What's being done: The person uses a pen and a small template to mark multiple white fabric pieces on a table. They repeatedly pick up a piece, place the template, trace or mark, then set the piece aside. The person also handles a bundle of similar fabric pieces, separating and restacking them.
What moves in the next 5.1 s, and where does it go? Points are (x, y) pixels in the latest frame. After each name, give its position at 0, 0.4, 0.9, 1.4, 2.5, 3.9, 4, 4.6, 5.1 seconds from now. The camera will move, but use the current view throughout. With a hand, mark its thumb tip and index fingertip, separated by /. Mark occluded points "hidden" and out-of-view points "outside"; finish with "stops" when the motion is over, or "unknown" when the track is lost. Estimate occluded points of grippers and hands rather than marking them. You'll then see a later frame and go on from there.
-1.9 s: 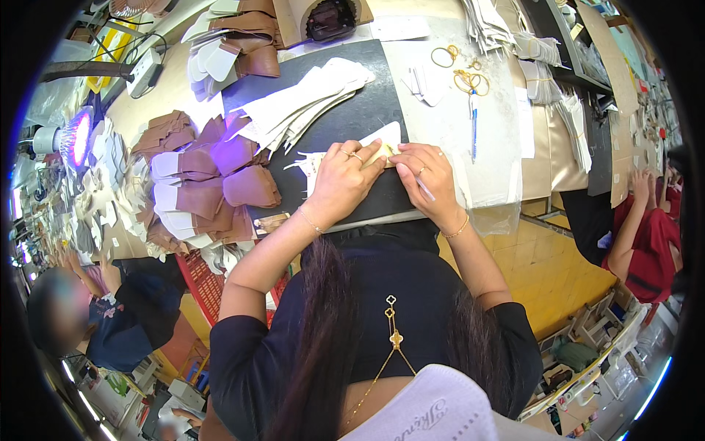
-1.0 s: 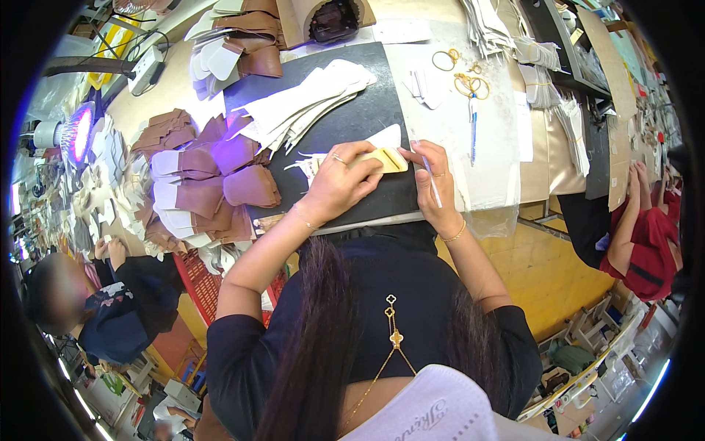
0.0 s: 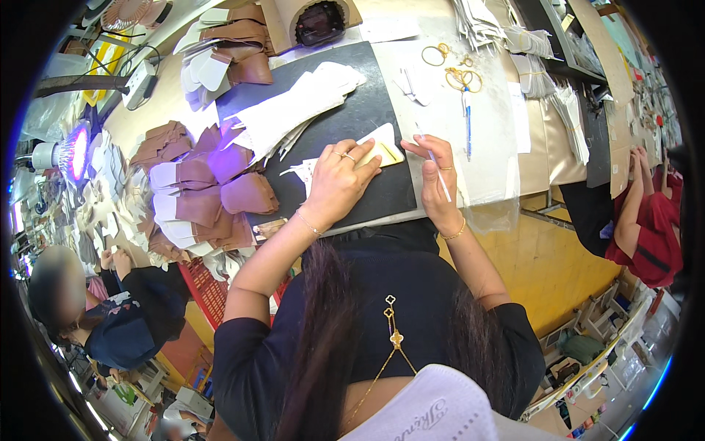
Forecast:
yellow card template: (366, 160) (367, 161) (362, 161) (369, 163) (336, 144) (364, 152) (363, 147) (292, 123) (345, 144)
white marking pen: (435, 168) (436, 174) (423, 179) (428, 164) (442, 156) (414, 161) (427, 166) (403, 173) (392, 179)
white fabric piece: (352, 157) (352, 157) (352, 157) (353, 157) (281, 110) (281, 110) (281, 110) hidden hidden
left hand: (376, 174)/(377, 159) (379, 175)/(381, 160) (379, 173)/(380, 159) (375, 175)/(373, 162) (330, 140)/(333, 120) (377, 159)/(376, 148) (378, 160)/(377, 146) (316, 136)/(297, 112) (352, 157)/(342, 125)
right hand: (427, 161)/(416, 142) (421, 160)/(414, 146) (403, 161)/(405, 163) (416, 156)/(403, 135) (431, 148)/(422, 129) (391, 154)/(395, 151) (400, 153)/(402, 144) (387, 164)/(386, 146) (378, 170)/(371, 158)

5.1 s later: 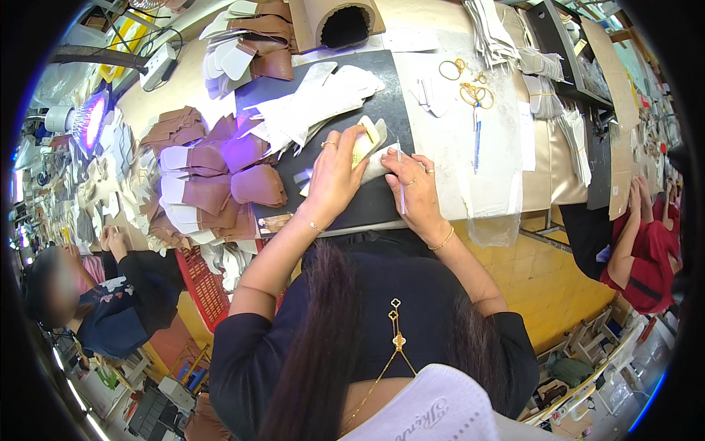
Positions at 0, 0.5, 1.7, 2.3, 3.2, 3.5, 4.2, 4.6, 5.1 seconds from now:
yellow card template: (358, 147) (300, 83) (375, 170) (375, 170) (375, 171) (376, 168) (301, 91) (355, 146) (371, 167)
white marking pen: (401, 185) (410, 186) (445, 176) (444, 177) (431, 182) (445, 167) (412, 174) (452, 167) (446, 179)
white fabric piece: (350, 157) (294, 105) (300, 107) (300, 107) (300, 107) (300, 107) hidden hidden hidden
white fabric piece: (369, 169) (359, 177) (359, 177) (359, 177) (359, 177) (360, 176) (295, 109) (303, 107) (303, 107)
left hand: (364, 161)/(358, 128) (314, 94)/(309, 62) (383, 183)/(381, 163) (384, 179)/(386, 159) (385, 177)/(386, 160) (385, 176)/(384, 163) (307, 106)/(296, 85) (349, 148)/(348, 122) (382, 179)/(382, 165)
right hand: (388, 175)/(383, 163) (395, 174)/(393, 161) (430, 159)/(424, 148) (431, 160)/(423, 148) (409, 171)/(411, 168) (431, 155)/(419, 146) (396, 169)/(397, 153) (439, 160)/(437, 143) (432, 165)/(427, 151)

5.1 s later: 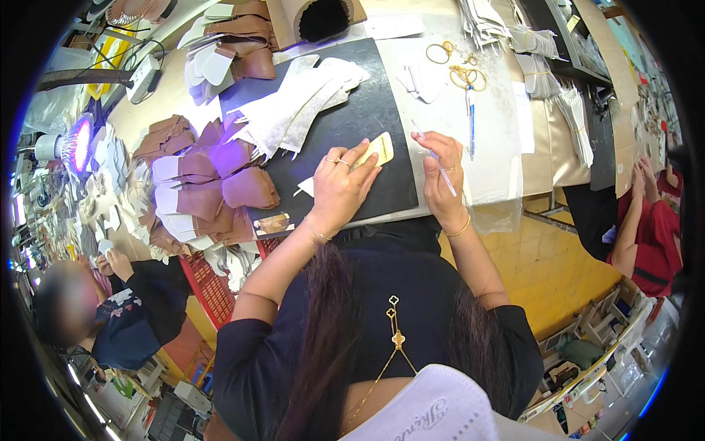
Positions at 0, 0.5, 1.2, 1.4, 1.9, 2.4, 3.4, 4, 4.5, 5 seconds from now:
yellow card template: (366, 158) (366, 160) (369, 155) (363, 153) (292, 82) (365, 175) stops
white marking pen: (439, 168) (413, 176) (430, 171) (429, 172) (447, 165) (468, 148) hidden hidden hidden hidden
white fabric piece: (350, 172) (350, 172) (353, 169) (355, 171) (291, 101) hidden hidden hidden hidden hidden
stack of white fabric pieces: (302, 104) (302, 104) (302, 104) (302, 104) (302, 104) (309, 93) (308, 89) (294, 99) (304, 58) (340, 86)
left hand: (375, 171)/(374, 156) (377, 169)/(376, 156) (373, 168)/(370, 138) (369, 165)/(366, 128) (312, 91)/(297, 56) (329, 117)/(309, 53) (324, 102)/(306, 71) (275, 136)/(224, 114) (289, 136)/(214, 108) (327, 115)/(322, 78)
right hand: (425, 154)/(418, 139) (393, 160)/(391, 154) (409, 161)/(407, 159) (409, 163)/(408, 159) (429, 153)/(423, 148) (433, 143)/(420, 121) (345, 113)/(355, 91) (325, 84)/(325, 69) (357, 77)/(342, 41) (380, 105)/(360, 64)

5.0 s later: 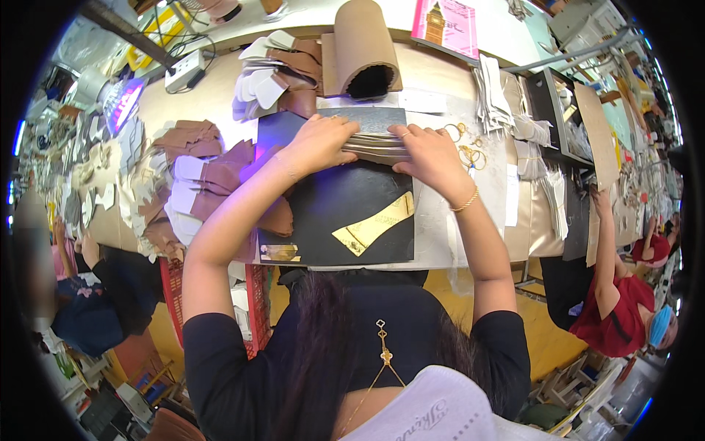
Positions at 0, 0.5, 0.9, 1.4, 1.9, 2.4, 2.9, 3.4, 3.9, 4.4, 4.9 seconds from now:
stack of white fabric pieces: (372, 144) (388, 168) (473, 210) (497, 201) (502, 200) stops
bundle of off-white fabric pieces: (556, 203) (556, 203) (556, 203) (556, 203) (555, 195) (463, 221) (398, 194) (365, 230) (357, 190) (346, 189) (314, 182)
yellow rubber band: hidden hidden hidden hidden hidden (467, 190) (397, 182) (486, 148) hidden hidden hidden
off-white fabric piece: hidden hidden hidden hidden hidden hidden hidden hidden (357, 199) (366, 225) (365, 155)
off-white fabric piece: hidden hidden hidden hidden hidden hidden hidden hidden hidden (353, 190) (330, 194)
left hand: (350, 166)/(353, 132) (349, 186)/(360, 155) (411, 163)/(418, 137) (429, 183)/(444, 180) (451, 224)/(476, 209) (446, 160)/(479, 200) (374, 160)/(407, 181) (346, 201)/(367, 216) (366, 196)/(375, 172) (348, 182)/(365, 174) (322, 192)/(335, 165)
right hand: (397, 168)/(390, 129) (387, 186)/(388, 129) (490, 234)/(488, 199) (511, 206)/(515, 190) (551, 217)/(564, 208) (493, 204)/(493, 182) (410, 192)/(414, 188) (486, 136)/(487, 140) (401, 181)/(402, 162) (395, 205)/(403, 200) (365, 136)/(370, 119)

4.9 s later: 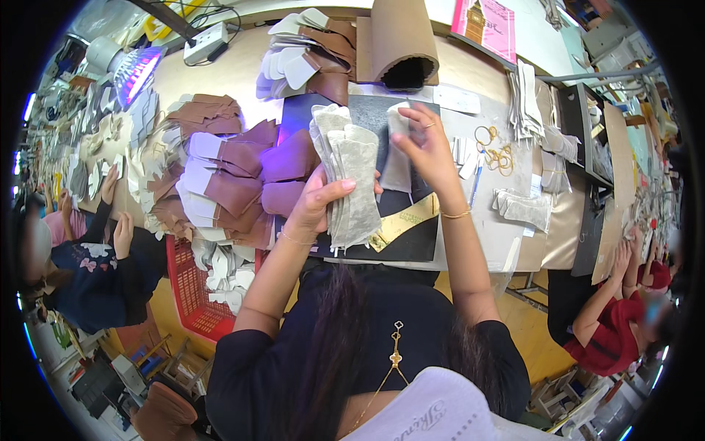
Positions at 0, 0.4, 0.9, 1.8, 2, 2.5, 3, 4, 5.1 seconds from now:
bundle of off-white fabric pieces: (346, 174) (350, 168) (361, 176) (322, 176) (312, 179) (336, 177) (348, 174) (288, 175) (333, 181)
off-white fabric piece: (398, 149) (389, 135) (389, 135) (389, 135) hidden hidden hidden hidden hidden
off-white fabric piece: (356, 185) (370, 194) (379, 200) (404, 153) (401, 154) (392, 156) (392, 156) hidden hidden
off-white fabric piece: hidden hidden hidden (368, 206) (360, 208) (439, 183) hidden hidden hidden
off-white fabric piece: hidden hidden hidden hidden hidden (345, 187) (379, 207) hidden hidden
off-white fabric piece: hidden hidden hidden hidden hidden hidden hidden (317, 195) (356, 210)
left hand: (351, 185)/(365, 156) (368, 186)/(367, 151) (375, 196)/(380, 160) (343, 188)/(354, 172) (324, 189)/(343, 171) (340, 174)/(350, 155) (357, 183)/(367, 154) (308, 200)/(316, 148) (334, 183)/(359, 163)
right hand: (399, 130)/(405, 111) (383, 181)/(397, 152) (385, 189)/(396, 154) (400, 118)/(399, 111) (401, 122)/(401, 116) (441, 131)/(440, 123) (391, 181)/(396, 154) (332, 186)/(329, 141) (367, 187)/(379, 174)

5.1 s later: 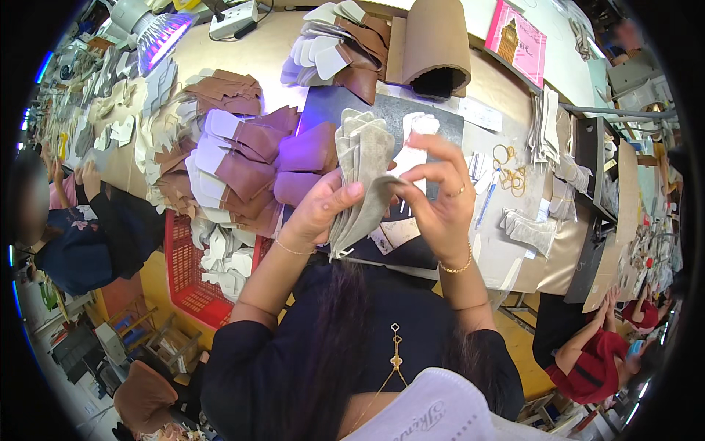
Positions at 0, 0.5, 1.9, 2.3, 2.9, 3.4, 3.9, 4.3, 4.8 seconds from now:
bundle of off-white fabric pieces: (360, 176) (298, 156) (301, 164) (352, 170) (350, 171) (344, 173) (352, 174) (344, 170) (256, 156)
off-white fabric piece: (372, 207) (427, 305) (352, 172) hidden hidden hidden hidden hidden hidden
off-white fabric piece: hidden hidden (305, 174) (355, 208) (384, 254) (402, 150) stops
off-white fabric piece: hidden hidden hidden hidden (350, 179) (344, 181) (352, 185) (344, 196) (391, 212)
left hand: (356, 177)/(381, 160) (288, 153)/(331, 129) (287, 158)/(327, 136) (346, 184)/(376, 160) (343, 156)/(381, 151) (325, 152)/(370, 155) (337, 156)/(376, 162) (328, 148)/(369, 155) (236, 141)/(279, 122)
right hand: (388, 186)/(402, 175) (481, 287)/(507, 271) (366, 141)/(376, 109) (368, 200)/(379, 180) (437, 255)/(455, 245) (418, 129)/(434, 96) (368, 177)/(381, 142) (367, 187)/(373, 166) (376, 154)/(374, 136)

